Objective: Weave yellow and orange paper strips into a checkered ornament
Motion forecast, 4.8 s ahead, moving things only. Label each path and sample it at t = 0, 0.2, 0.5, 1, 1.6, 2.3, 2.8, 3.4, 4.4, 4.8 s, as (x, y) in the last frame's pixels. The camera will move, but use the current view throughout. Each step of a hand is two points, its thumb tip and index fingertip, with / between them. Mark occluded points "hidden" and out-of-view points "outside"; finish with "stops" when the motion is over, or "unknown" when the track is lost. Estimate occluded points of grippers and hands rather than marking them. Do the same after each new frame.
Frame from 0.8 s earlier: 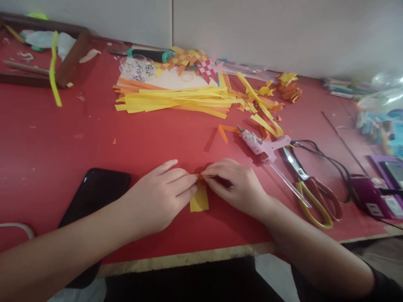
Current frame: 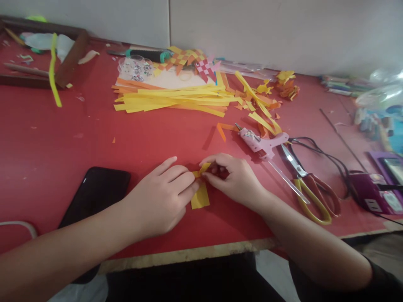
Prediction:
folded orange paper strip: (222, 128) (222, 128) (222, 128) (222, 128) (222, 128) (222, 128) (222, 128) (222, 128) (222, 132) (256, 157)
left hand: (185, 195)/(199, 184) (185, 195)/(198, 184) (186, 195)/(197, 186) (186, 192)/(197, 182) (182, 187)/(192, 190) (179, 191)/(189, 196) (185, 190)/(191, 189) (194, 199)/(190, 192) (193, 202)/(196, 189) (195, 199)/(196, 184)
right hand: (207, 173)/(201, 169) (208, 173)/(201, 168) (211, 176)/(200, 175) (221, 188)/(197, 183) (204, 181)/(199, 180) (209, 172)/(202, 171) (206, 180)/(202, 179) (206, 182)/(202, 185) (228, 129)/(213, 129) (235, 116)/(226, 121)

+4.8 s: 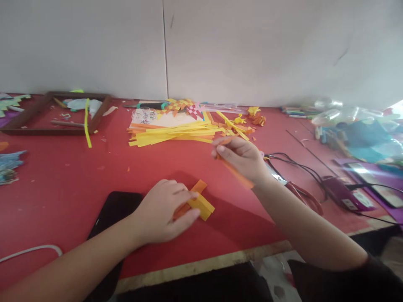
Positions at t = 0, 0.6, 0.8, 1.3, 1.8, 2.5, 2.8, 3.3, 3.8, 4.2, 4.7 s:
yellow and orange woven paper piece: (197, 200) (195, 206) (195, 208) (186, 183) (194, 181) (195, 181) (195, 182) (195, 182) (194, 182) (196, 184) (196, 188)
folded orange paper strip: (234, 170) (225, 197) (225, 201) (243, 196) (220, 208) (222, 204) (222, 204) (217, 200) (217, 202) (217, 204) (211, 208)
left hand: (196, 210)/(196, 199) (189, 198)/(190, 195) (200, 214)/(191, 192) (190, 176)/(189, 179) (189, 178)/(196, 175) (192, 178)/(201, 176) (192, 179)/(201, 178) (193, 179)/(200, 180) (190, 179)/(196, 178) (192, 183)/(199, 182) (203, 187)/(204, 187)
right hand: (215, 145)/(211, 148) (208, 183)/(213, 193) (205, 187)/(212, 196) (225, 171)/(226, 175) (201, 185)/(210, 194) (202, 183)/(218, 195) (202, 182)/(217, 195) (201, 185)/(215, 196) (201, 185)/(216, 196) (201, 187)/(216, 197) (199, 190)/(215, 200)

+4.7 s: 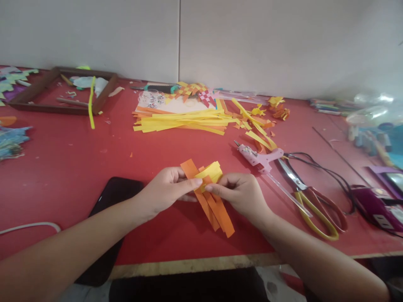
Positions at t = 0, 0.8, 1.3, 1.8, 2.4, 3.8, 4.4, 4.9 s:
yellow and orange woven paper piece: (201, 183) (193, 181) (200, 194) (203, 184) (204, 194) (196, 171) (195, 173) (199, 183)
folded orange paper strip: (217, 206) (204, 210) (195, 228) (184, 204) (191, 221) (223, 198) (231, 193) (229, 200)
left hand: (210, 182)/(210, 182) (202, 177)/(199, 169) (208, 200)/(206, 187) (207, 194)/(203, 178) (208, 188)/(206, 196) (197, 166)/(197, 172) (198, 170)/(195, 170) (204, 177)/(203, 178)
right hand: (204, 185)/(221, 198) (204, 190)/(205, 194) (207, 189)/(211, 195) (214, 174)/(215, 183) (211, 184)/(208, 186) (208, 180)/(213, 180) (222, 173)/(228, 170) (217, 172)/(219, 177)

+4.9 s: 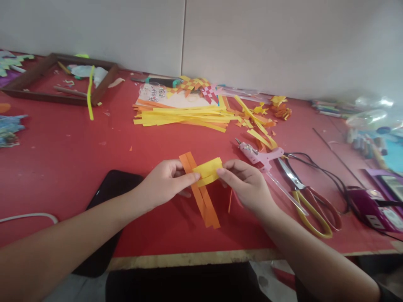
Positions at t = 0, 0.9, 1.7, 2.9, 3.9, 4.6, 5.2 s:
yellow and orange woven paper piece: (199, 179) (203, 182) (204, 183) (204, 185) (203, 177) (202, 179) (204, 191)
left hand: (205, 173)/(203, 174) (204, 177)/(204, 185) (204, 177)/(205, 186) (209, 183)/(205, 184) (211, 183)/(208, 179) (210, 179)/(202, 181) (206, 193)/(196, 198)
right hand: (218, 168)/(220, 174) (221, 172)/(217, 175) (221, 175)/(220, 180) (215, 178)/(212, 185) (214, 181)/(209, 184) (224, 177)/(226, 169) (207, 186)/(211, 165)

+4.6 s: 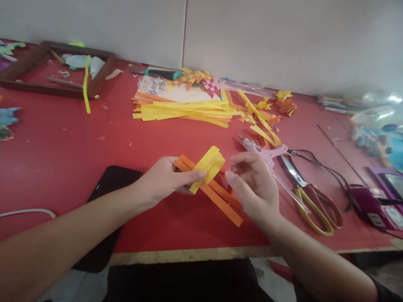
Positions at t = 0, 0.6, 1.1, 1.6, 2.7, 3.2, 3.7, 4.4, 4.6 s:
yellow and orange woven paper piece: (204, 176) (205, 188) (203, 186) (198, 171) (203, 179) (199, 180) (198, 175) stops
folded orange paper strip: (232, 190) (232, 190) (232, 190) (229, 196) (213, 195) (214, 201) (210, 184) stops
left hand: (212, 176)/(203, 178) (208, 190)/(198, 195) (213, 185)/(211, 184) (203, 166)/(201, 162) (210, 180)/(212, 174) (208, 179)/(202, 185) (205, 175)/(204, 169) (210, 180)/(207, 171) (209, 179)/(206, 171)
right hand: (227, 174)/(228, 165) (209, 183)/(213, 161) (215, 174)/(219, 165) (221, 172)/(224, 169) (208, 178)/(221, 177) (205, 183)/(222, 181) stops

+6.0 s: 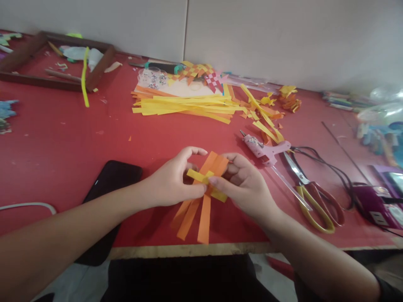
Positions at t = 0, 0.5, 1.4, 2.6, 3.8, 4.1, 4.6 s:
yellow and orange woven paper piece: (203, 184) (207, 175) (205, 178) (200, 185) stops
folded orange paper strip: (207, 204) (205, 187) (205, 184) (199, 193) (200, 200) stops
left hand: (208, 188)/(206, 158) (214, 185)/(208, 166) (194, 173)/(194, 168) (192, 174)/(190, 179) (196, 183)/(197, 186) (196, 185)/(196, 187) (197, 188)/(197, 191)
right hand: (209, 178)/(214, 165) (214, 170)/(227, 154) (211, 169)/(219, 145) (206, 173)/(214, 139) (205, 189)/(207, 187) (211, 185)/(209, 190) (208, 190)/(206, 190)

